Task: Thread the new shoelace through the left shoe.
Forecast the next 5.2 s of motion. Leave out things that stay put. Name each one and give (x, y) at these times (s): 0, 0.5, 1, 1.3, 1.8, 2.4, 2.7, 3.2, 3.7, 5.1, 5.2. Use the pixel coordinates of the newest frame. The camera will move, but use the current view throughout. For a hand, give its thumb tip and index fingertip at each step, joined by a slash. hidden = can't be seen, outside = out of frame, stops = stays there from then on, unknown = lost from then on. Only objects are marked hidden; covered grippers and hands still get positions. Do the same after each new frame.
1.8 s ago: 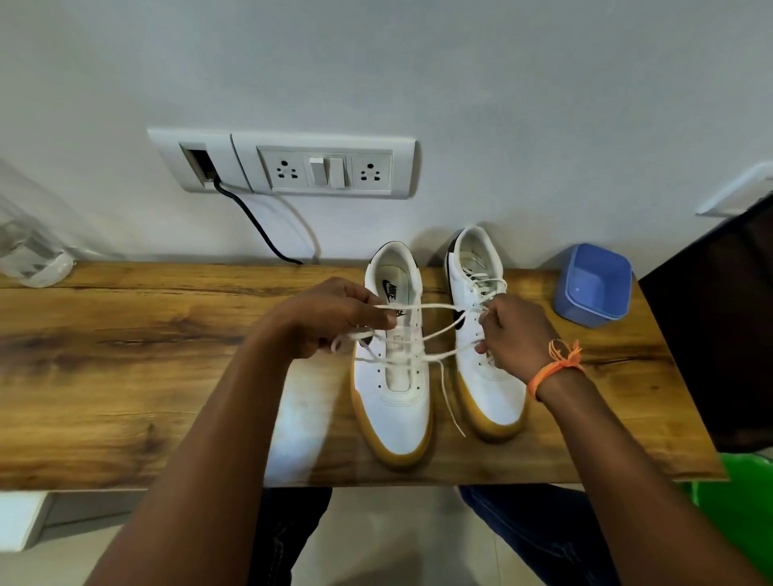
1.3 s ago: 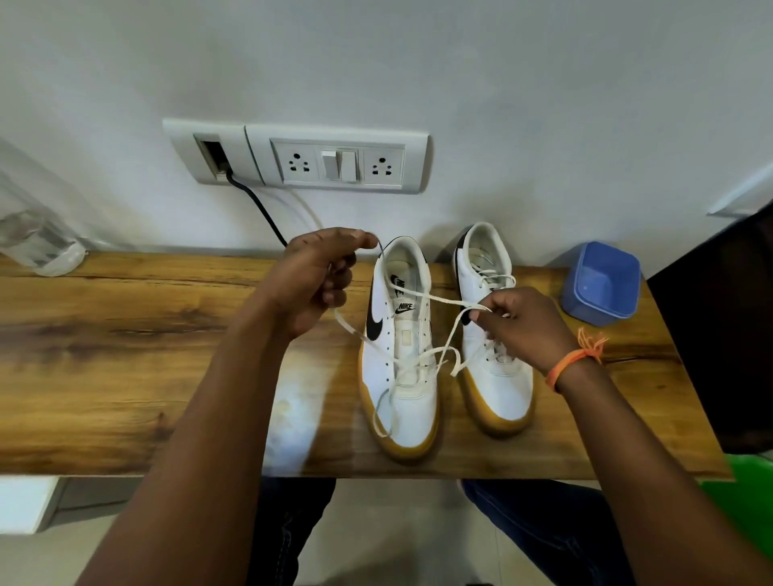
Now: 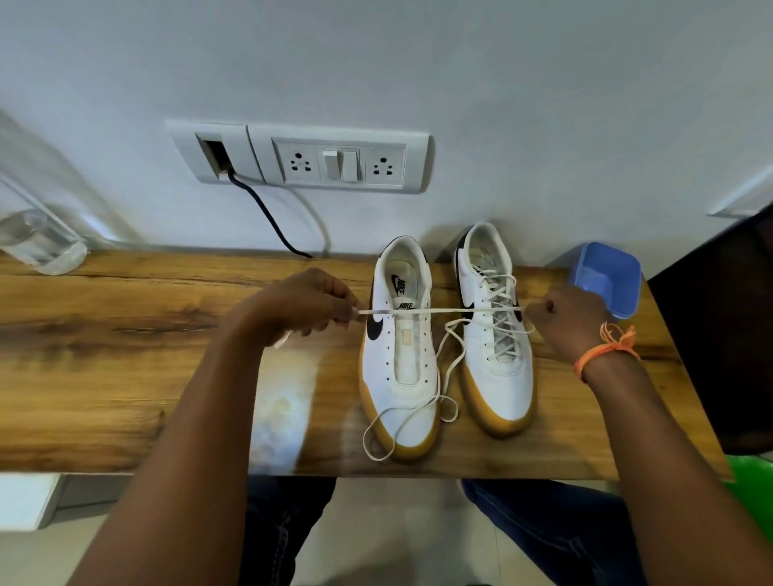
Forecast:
white shoelace: (452, 338) (445, 361) (443, 385) (440, 397) (396, 418) (399, 424) (405, 417) (397, 419) (397, 422) (402, 418) (409, 416)
left hand: (350, 314)/(358, 322) (408, 321)/(418, 321) (404, 338)/(403, 330) (402, 333)/(398, 310) (380, 388)/(382, 378) (394, 401)/(381, 381) (393, 401)/(381, 381) (387, 390)/(382, 378) (386, 393)/(381, 382) (286, 315)/(277, 324) (334, 339)/(326, 351)
right hand: (536, 303)/(551, 329) (434, 308)/(422, 286) (421, 341)/(414, 309) (413, 333)/(405, 323) (403, 378)/(406, 381) (415, 377)/(419, 380) (404, 375)/(407, 371) (402, 373)/(400, 382) (403, 376)/(400, 377) (417, 375)/(402, 368) (443, 365)/(417, 353)

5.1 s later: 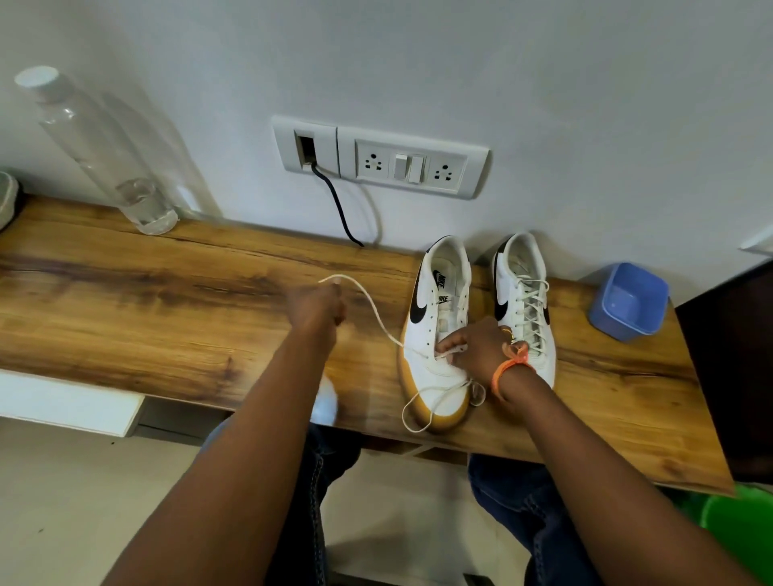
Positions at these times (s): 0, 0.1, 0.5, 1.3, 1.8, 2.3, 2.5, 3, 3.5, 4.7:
white shoelace: (437, 384) (442, 386) (451, 385) (435, 389) (405, 336) (359, 312) (366, 310) (478, 312) (471, 293) (431, 242)
left hand: (346, 287)/(339, 293) (382, 314)/(375, 324) (428, 349)/(417, 375) (411, 320)/(386, 345) (354, 291)/(354, 304) (424, 340)/(418, 318) (428, 343)/(432, 333) (473, 323)/(465, 327) (454, 294)/(453, 302) (396, 230)/(405, 219)
right hand: (451, 354)/(438, 347) (475, 348)/(453, 336) (462, 336)/(442, 325) (464, 339)/(445, 339) (463, 337)/(445, 340) (460, 339)/(456, 330) (460, 380)/(467, 347) (488, 285)/(488, 284) (525, 277)/(525, 276) (515, 274)/(506, 274)

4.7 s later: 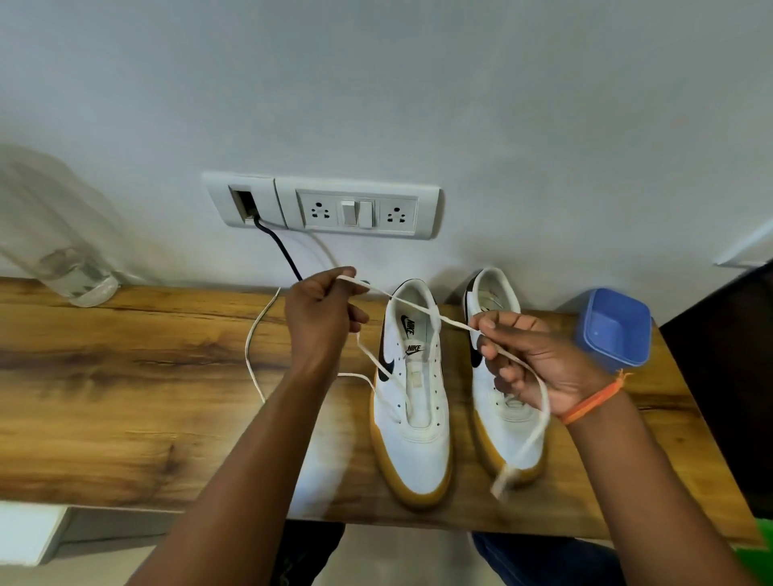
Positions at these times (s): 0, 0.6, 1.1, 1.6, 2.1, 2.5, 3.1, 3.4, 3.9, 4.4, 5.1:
white shoelace: (386, 295) (430, 348) (411, 340) (413, 380) (329, 372) (325, 374) (324, 375) (324, 374) (323, 377) (320, 377) (327, 377)
left hand: (346, 285)/(356, 272) (404, 352)/(396, 298) (386, 341)/(391, 341) (390, 383)/(392, 346) (449, 381)/(448, 365) (427, 391)/(433, 383) (401, 402)/(413, 403) (422, 415)/(428, 412) (434, 426)/(439, 415) (425, 423)/(432, 417) (425, 421)/(428, 424)
right hand: (481, 326)/(470, 327) (484, 326)/(471, 327) (469, 354)/(471, 354) (465, 388)/(454, 386) (447, 376)/(456, 366) (447, 385)/(449, 375) (460, 421)/(453, 413) (453, 436)/(451, 424) (453, 433)/(452, 424) (446, 442)/(451, 427) (443, 443)/(453, 424)

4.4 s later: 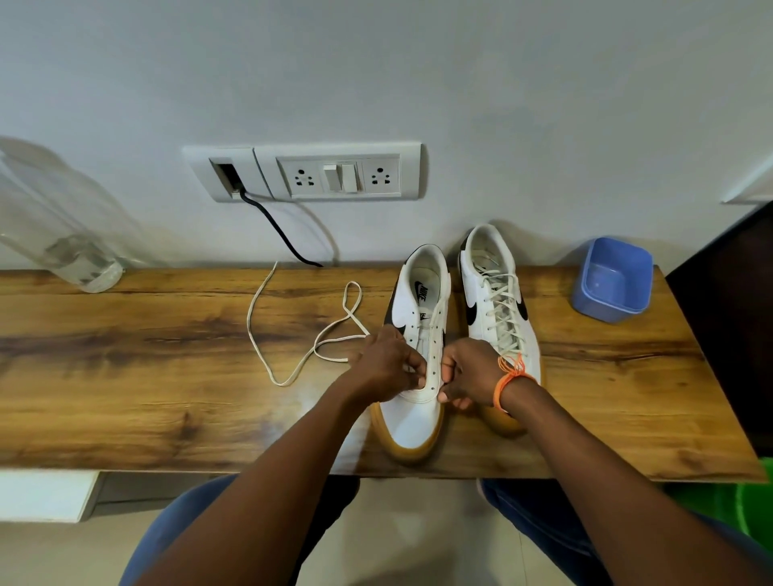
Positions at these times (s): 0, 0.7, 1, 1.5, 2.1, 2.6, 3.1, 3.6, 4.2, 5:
white shoelace: (318, 343) (324, 342) (321, 342) (323, 343) (313, 350) (344, 353) (372, 364) (366, 369) (391, 376) (417, 387)
left hand: (421, 381)/(428, 375) (421, 379)/(423, 381) (421, 379)/(425, 373) (422, 380)/(425, 383) (411, 468)/(418, 425) (409, 452)/(421, 416) (403, 429)/(416, 384) (408, 432)/(417, 397) (410, 429)/(418, 401) (388, 360)/(385, 375)
right hand: (443, 397)/(447, 383) (440, 398)/(448, 380) (442, 398)/(450, 380) (445, 394)/(448, 388) (448, 399)/(451, 411) (474, 397)/(476, 378) (561, 378)/(555, 382) (460, 393)/(455, 398) (441, 397)/(442, 404) (440, 390)/(440, 388)

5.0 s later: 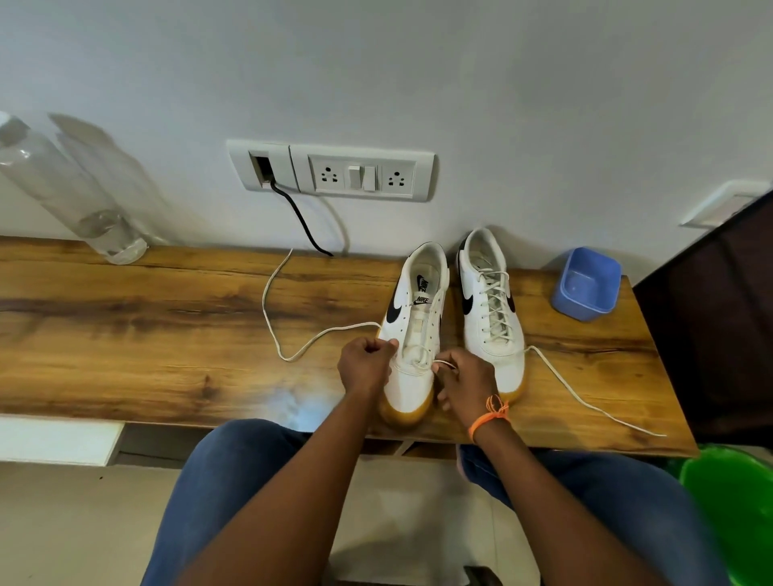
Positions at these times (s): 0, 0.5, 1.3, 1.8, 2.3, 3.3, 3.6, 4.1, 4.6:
white shoelace: (417, 362) (409, 365) (424, 384) (470, 255) (544, 100) (434, 327) (414, 360) (432, 362) (446, 362)
left hand: (393, 338)/(389, 351) (349, 324)/(361, 326) (404, 246)/(410, 237) outside unknown
right hand: (437, 365)/(436, 364) (456, 364)/(453, 373) (507, 253)/(507, 285) outside unknown

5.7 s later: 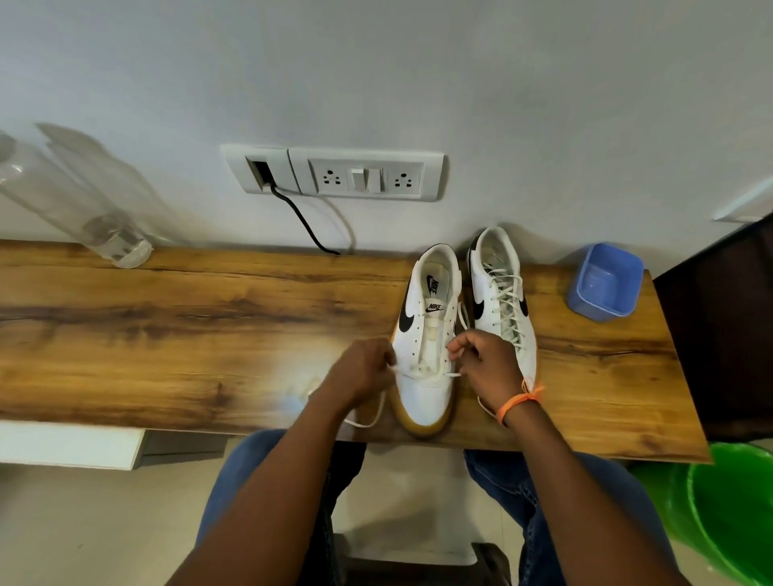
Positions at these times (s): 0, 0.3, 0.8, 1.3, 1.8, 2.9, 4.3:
white shoelace: (423, 375) (419, 371) (418, 368) (397, 367) (296, 387) (295, 386) (377, 383)
left hand: (384, 373)/(392, 367) (343, 340)/(347, 323) (404, 357)/(411, 355) (359, 328)/(369, 330) (413, 363)/(399, 371) (412, 353)/(410, 357) (404, 350)/(398, 357)
right hand: (470, 354)/(450, 352) (454, 345)/(456, 338) (439, 343)/(435, 342) (435, 356)/(435, 359) (434, 357)/(433, 358) (427, 356)/(424, 356) (416, 359)/(420, 360)

